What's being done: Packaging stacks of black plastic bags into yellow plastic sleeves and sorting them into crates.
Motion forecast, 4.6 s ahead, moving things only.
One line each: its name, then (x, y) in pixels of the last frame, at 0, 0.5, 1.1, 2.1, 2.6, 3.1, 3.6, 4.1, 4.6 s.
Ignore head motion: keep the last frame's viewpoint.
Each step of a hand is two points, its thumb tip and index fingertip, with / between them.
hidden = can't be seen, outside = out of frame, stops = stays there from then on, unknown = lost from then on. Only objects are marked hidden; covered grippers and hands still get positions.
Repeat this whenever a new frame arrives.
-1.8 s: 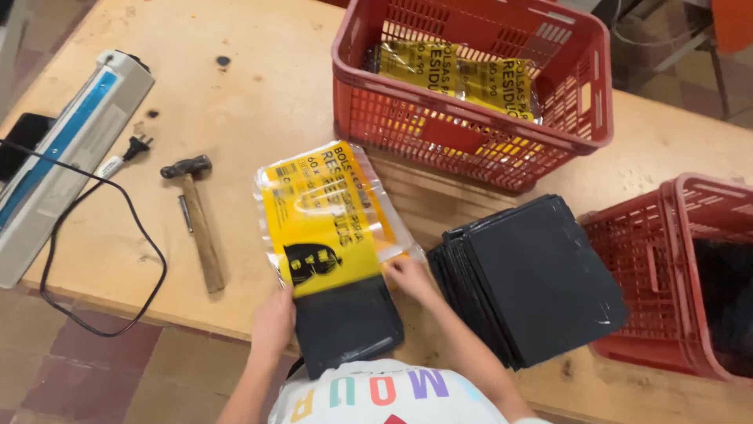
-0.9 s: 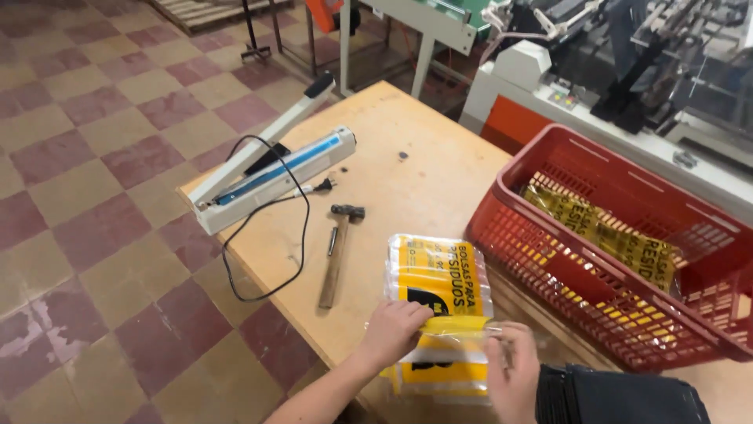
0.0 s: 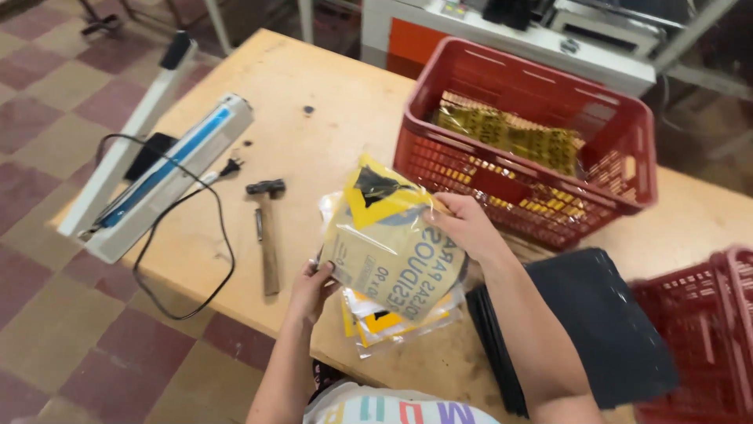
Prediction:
yellow printed plastic sleeve: (386, 230) (374, 302) (382, 297) (361, 247) (536, 108) (536, 149) stops
folded pack of black bags: (388, 250) (373, 303) (380, 299) (379, 249) (549, 105) hidden hidden hidden hidden
yellow printed plastic sleeve: (394, 259) (376, 291) (390, 278) (493, 247) (493, 247) (412, 237) (389, 256) (389, 256) (382, 252)
folded pack of black bags: (594, 324) (594, 324) (594, 324) (594, 324) (594, 324) (594, 324) (611, 311) (442, 335) (444, 327)
left hand: (335, 262)/(331, 259) (313, 275)/(312, 273) (345, 284)/(340, 275) (331, 227)/(326, 220) (355, 281)/(355, 271) (410, 297)/(408, 266) (451, 324)/(453, 316) (419, 325)/(432, 316) (346, 259)/(315, 250)
right hand: (413, 220)/(414, 221) (426, 271)/(430, 274) (443, 267)/(443, 266) (435, 259)/(429, 236) (576, 118)/(579, 108) (533, 348)/(550, 314) (554, 337)/(556, 333) (433, 354)/(453, 320) (464, 347)/(459, 343)

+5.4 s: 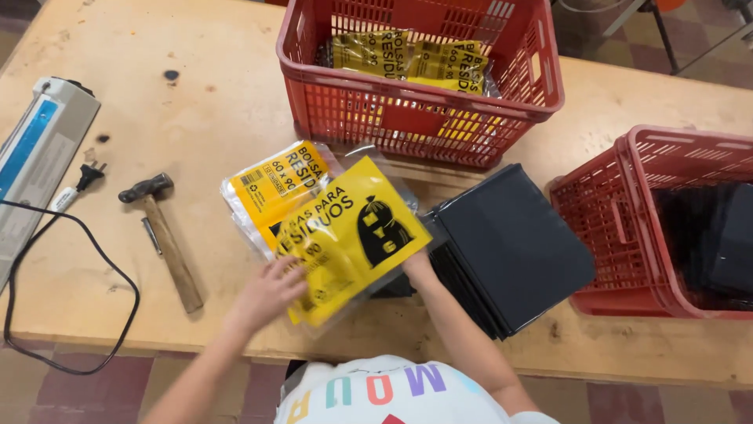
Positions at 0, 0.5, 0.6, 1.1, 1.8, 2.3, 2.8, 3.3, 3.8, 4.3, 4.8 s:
yellow printed plastic sleeve: (351, 241) (281, 218) (281, 219) (268, 226) (270, 223) (269, 223) (261, 224) (270, 220) (274, 222) (325, 258) (345, 286)
folded pack of black bags: (394, 283) (379, 281) (381, 281) (374, 288) (368, 305) (363, 303) (352, 295) (343, 294) (339, 280) (344, 292) (466, 276)
left hand: (296, 289)/(306, 286) (322, 235)/(315, 220) (357, 235)/(340, 215) (304, 254)/(307, 252) (319, 254)/(310, 255) (312, 258)/(309, 256) (309, 261)/(305, 253) (310, 260)/(310, 260) (314, 266)/(312, 267) (299, 345)/(302, 336) (370, 347)/(320, 302)
right hand: (383, 236)/(373, 239) (418, 286)/(413, 276) (419, 289)/(414, 276) (414, 286)/(407, 283) (398, 284)/(394, 286) (387, 276)/(382, 277) (373, 277)/(365, 275) (347, 244)/(344, 235) (338, 216)/(345, 217) (395, 291)/(404, 299) (406, 281)/(408, 295)

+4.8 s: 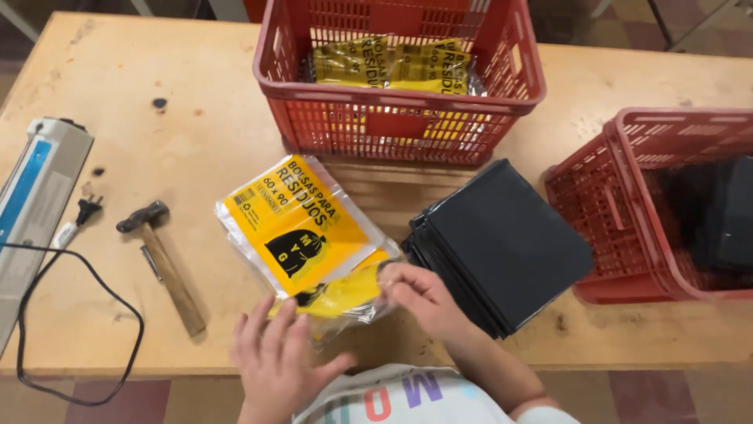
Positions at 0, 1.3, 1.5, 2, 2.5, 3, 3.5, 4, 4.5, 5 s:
yellow printed plastic sleeve: (338, 297) (342, 66) stops
folded pack of black bags: (508, 244) (508, 241) (511, 246) (509, 241) (377, 308) (379, 317) (385, 318) (388, 311) (381, 309) (329, 309)
left hand: (359, 359)/(303, 318) (377, 304)/(379, 297) (365, 319)/(369, 320) (362, 326)/(368, 324) (352, 283)/(347, 277) (322, 277)/(316, 266) (317, 265)/(314, 266) (280, 225)/(284, 223) (308, 250)/(301, 245) (270, 276)/(250, 258)
right hand: (390, 289)/(392, 304) (475, 274)/(476, 263) (486, 273)/(475, 261) (485, 270)/(473, 253) (373, 354)/(360, 350) (403, 305)/(398, 296) (410, 312)/(402, 296) (415, 300)/(407, 281) (414, 297)/(411, 285) (343, 279)/(350, 262)

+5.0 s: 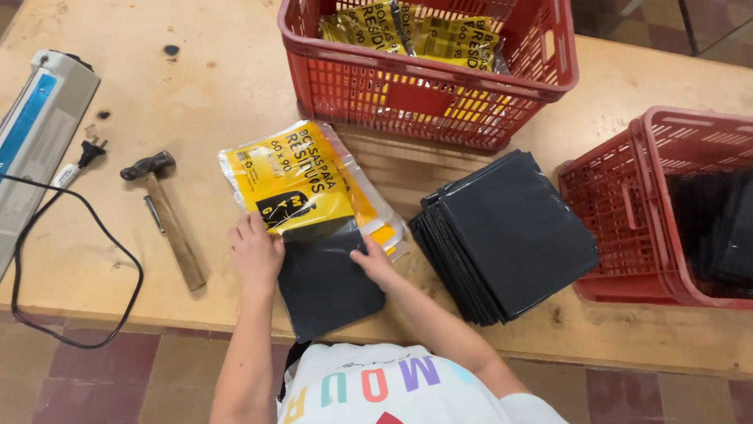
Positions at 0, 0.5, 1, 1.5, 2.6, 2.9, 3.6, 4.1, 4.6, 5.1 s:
yellow printed plastic sleeve: (292, 186) (289, 185) (334, 277) (371, 270) (366, 31) stops
folded pack of black bags: (329, 277) (327, 278) (338, 288) (382, 286) hidden hidden hidden hidden hidden hidden
yellow printed plastic sleeve: hidden hidden (306, 192) (306, 192) (306, 192) (306, 192) (304, 197) (303, 196) (308, 197) (283, 174)
folded pack of black bags: (518, 232) (518, 232) (518, 232) (518, 232) (521, 232) (474, 242) (391, 283) (401, 292) (402, 295) (391, 288)
left hand: (275, 236)/(257, 216) (261, 244)/(256, 250) (302, 354)/(305, 364) (318, 290)/(335, 261) (416, 221)/(411, 218) (375, 225)/(399, 254) (334, 237)/(337, 231) (330, 241)/(327, 235) (325, 216)/(322, 217) (318, 217)/(315, 215)
right hand: (347, 248)/(355, 232) (351, 211)/(354, 217) (396, 318)/(406, 323) (407, 306)/(387, 307) (482, 258)/(485, 255) (442, 277)/(444, 281) (417, 275)/(417, 269) (431, 283)/(423, 268) (428, 289)/(421, 272) (416, 276)/(407, 267)

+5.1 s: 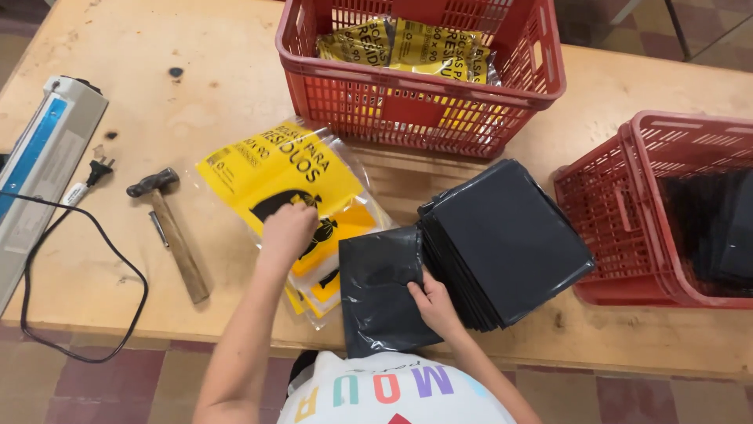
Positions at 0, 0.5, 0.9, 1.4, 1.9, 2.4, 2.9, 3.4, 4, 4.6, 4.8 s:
yellow printed plastic sleeve: (280, 183) (283, 211) (284, 215) (284, 213) (283, 213) (285, 213) (284, 215) (283, 219) (324, 256) (357, 278) (310, 202)
folded pack of black bags: (387, 291) (393, 284) (385, 278) (385, 279) (382, 270) (380, 283) (365, 278) (350, 287) (348, 297) (384, 286) (357, 222)
left hand: (315, 223)/(312, 222) (320, 229)/(317, 229) (324, 237)/(323, 242) (328, 239)/(325, 244) (331, 230)/(325, 239) (322, 241)/(324, 237) (315, 247)/(320, 229) (326, 251)/(326, 250) (305, 342)/(309, 330) (334, 300)/(345, 262) (314, 191)/(329, 169)
right hand: (411, 279)/(402, 270) (424, 275)/(414, 264) (420, 265)/(412, 257) (411, 267)/(403, 258) (409, 259)/(405, 246) (403, 265)/(397, 251) (380, 258)/(373, 247) (360, 218)/(373, 214) (394, 277)/(403, 284) (398, 302)/(386, 312) (442, 263)/(445, 242)

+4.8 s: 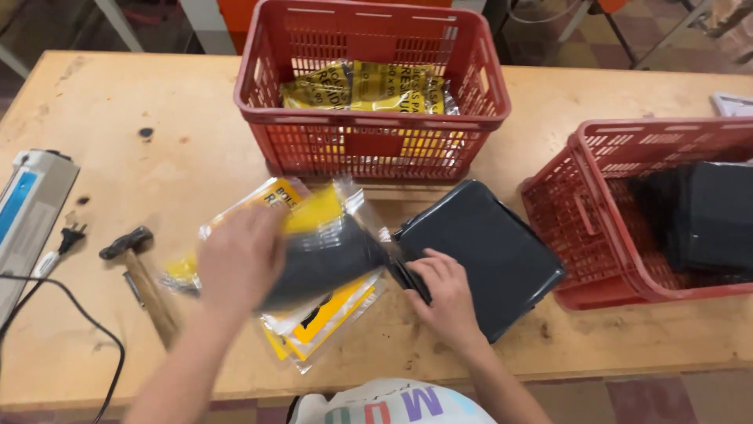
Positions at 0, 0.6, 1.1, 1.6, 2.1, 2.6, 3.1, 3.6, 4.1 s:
yellow printed plastic sleeve: (288, 241) (335, 84) stops
yellow printed plastic sleeve: (273, 218) (273, 218) (273, 218) (269, 245) (268, 245) (274, 262) (246, 254) (212, 238) (237, 250)
folded pack of black bags: (482, 253) (484, 253) (363, 323) (382, 317) (381, 325) (352, 276) (317, 261) (314, 228) (378, 256)
left hand: (271, 235)/(282, 212) (354, 187)/(365, 191) (340, 301)/(343, 294) (308, 298)/(303, 284) (289, 259)/(290, 260) (299, 314)/(300, 312) (241, 294)/(246, 287) (251, 292)/(254, 289) (285, 284)/(291, 283)
right hand: (409, 289)/(410, 267) (453, 286)/(451, 274) (362, 334)/(360, 319) (407, 309)/(404, 296) (400, 313)/(394, 298) (368, 262)/(364, 251) (331, 237)/(333, 225) (319, 214)/(320, 206) (398, 251)/(396, 234)

